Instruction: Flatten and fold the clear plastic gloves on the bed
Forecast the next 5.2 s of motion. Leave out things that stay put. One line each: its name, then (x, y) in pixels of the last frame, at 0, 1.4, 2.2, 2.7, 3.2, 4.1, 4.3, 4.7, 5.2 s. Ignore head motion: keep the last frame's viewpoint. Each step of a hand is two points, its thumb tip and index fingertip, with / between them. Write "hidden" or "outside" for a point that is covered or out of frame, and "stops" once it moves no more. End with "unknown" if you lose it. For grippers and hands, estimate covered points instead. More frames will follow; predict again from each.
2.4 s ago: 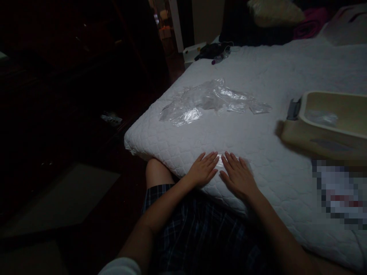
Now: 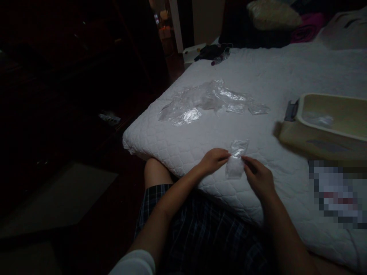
clear plastic glove: (236, 159) (241, 155) (240, 155) (240, 155) (239, 157) (243, 154) (240, 155) stops
left hand: (230, 160)/(232, 156) (236, 158)/(231, 159) (234, 156)/(229, 159) (233, 157)/(229, 159) (233, 157)/(229, 159) (236, 160)/(240, 157) (235, 159)/(238, 153) (236, 159)/(237, 152) (237, 162)/(238, 150)

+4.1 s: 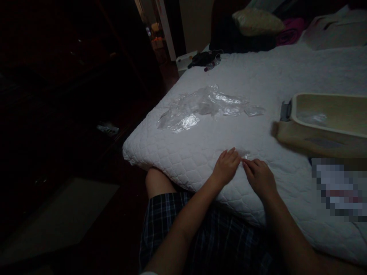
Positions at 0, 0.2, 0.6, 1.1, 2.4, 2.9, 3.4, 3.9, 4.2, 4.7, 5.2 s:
clear plastic glove: (244, 157) (241, 157) (241, 157) (241, 157) (252, 165) (252, 167) (251, 168) (283, 164) outside (356, 126) (333, 141)
left hand: (237, 163)/(242, 159) (237, 162)/(239, 155) (237, 162)/(238, 154) (239, 165)/(239, 153) (248, 164)/(245, 162) (247, 167)/(243, 163) (248, 167)/(243, 165) (269, 163)/(265, 162) (280, 158)/(283, 155) (271, 161)/(280, 151) (271, 160)/(278, 152)
right hand: (244, 165)/(240, 160) (244, 165)/(241, 160) (246, 169)/(242, 160) (245, 168)/(241, 162) (260, 165)/(261, 159) (262, 163)/(261, 162) (263, 164)/(261, 163) (303, 159)/(298, 160) outside outside (349, 131)/(344, 132)

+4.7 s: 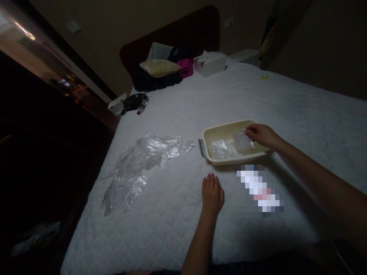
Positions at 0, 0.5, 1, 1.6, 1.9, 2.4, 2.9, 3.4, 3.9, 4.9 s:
clear plastic glove: (243, 141) (241, 149) (238, 152) (225, 150) stops
clear plastic glove: (134, 188) (134, 188) (134, 188) (134, 188) (134, 188) (134, 188) (134, 188) (138, 194) (136, 205) (178, 206)
left hand: (219, 188)/(219, 177) (218, 187)/(219, 178) (219, 187)/(219, 178) (219, 186)/(219, 178) (218, 193)/(215, 181) (176, 237)/(175, 225) (135, 207)/(132, 198) (142, 210)/(144, 208) (123, 214)/(127, 211) (177, 233)/(173, 228)
right hand: (245, 132)/(244, 132) (243, 140)/(242, 140) (241, 151)/(241, 151) (232, 148)/(230, 148) (214, 186)/(210, 185) (187, 215)/(184, 206) (190, 212)/(187, 205) (191, 211)/(188, 205) (191, 210)/(189, 203) (190, 216)/(191, 200)

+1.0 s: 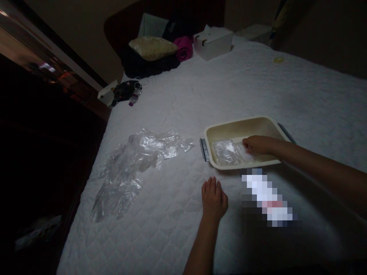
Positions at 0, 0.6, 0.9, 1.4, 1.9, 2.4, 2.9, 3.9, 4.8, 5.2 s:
clear plastic glove: (243, 152) (230, 155) stops
clear plastic glove: (127, 192) (127, 192) (127, 192) (127, 192) (127, 192) (132, 199) (128, 215) (175, 217) (213, 204) (207, 211)
left hand: (221, 192)/(221, 182) (221, 191)/(221, 182) (220, 199)/(217, 187) (174, 246)/(173, 234) (129, 214)/(125, 204) (136, 216)/(139, 213) (113, 229)/(117, 224) (175, 252)/(170, 242) (164, 242)/(170, 228) (184, 246)/(180, 221)
right hand: (247, 151)/(247, 151) (240, 152)/(237, 151) (217, 200)/(212, 197) (186, 224)/(182, 213) (189, 221)/(186, 211) (190, 220)/(186, 211) (190, 218)/(187, 209) (189, 227)/(190, 208) (207, 206)/(204, 197) unknown

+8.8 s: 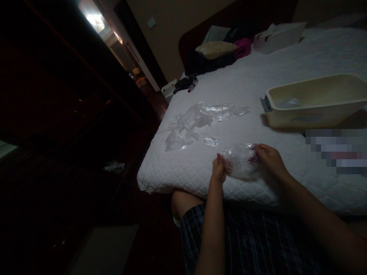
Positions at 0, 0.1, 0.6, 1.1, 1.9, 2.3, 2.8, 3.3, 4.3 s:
clear plastic glove: (240, 161) (241, 161) (242, 164) (237, 156) (247, 169) (246, 179) (245, 174) (247, 173) (257, 170)
left hand: (218, 152)/(225, 161) (220, 153)/(224, 161) (221, 153)/(224, 160) (219, 152)/(225, 157) (216, 151)/(225, 156) (216, 151)/(227, 156) (233, 158)/(233, 156) (231, 158)/(230, 156) (224, 155)/(225, 151)
right hand: (250, 147)/(249, 150) (252, 145)/(251, 150) (258, 146)/(258, 146) (251, 171)/(238, 169) (257, 150)/(254, 152) (250, 148)/(252, 152) (249, 150)/(249, 152) (256, 150)/(259, 151) (265, 138)/(264, 137)

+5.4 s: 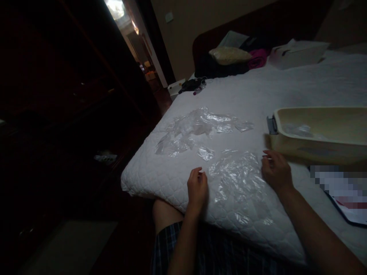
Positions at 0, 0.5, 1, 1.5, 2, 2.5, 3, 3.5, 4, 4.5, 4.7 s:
left hand: (206, 173)/(204, 168) (229, 173)/(229, 163) (224, 170)/(222, 158) (221, 174)/(223, 163) (216, 182)/(218, 178) (208, 184)/(213, 178) (201, 179)/(208, 178) (200, 178)/(207, 177) (202, 179)/(209, 173) (208, 180)/(212, 178) (208, 180)/(211, 178)
right hand: (263, 160)/(260, 150) (244, 177)/(244, 158) (255, 178)/(253, 169) (258, 178)/(254, 173) (260, 175)/(256, 171) (231, 177)/(228, 173) (211, 191)/(208, 187) (212, 188)/(208, 189) (212, 184)/(210, 184) (210, 183)/(210, 183) (213, 181)/(213, 179)

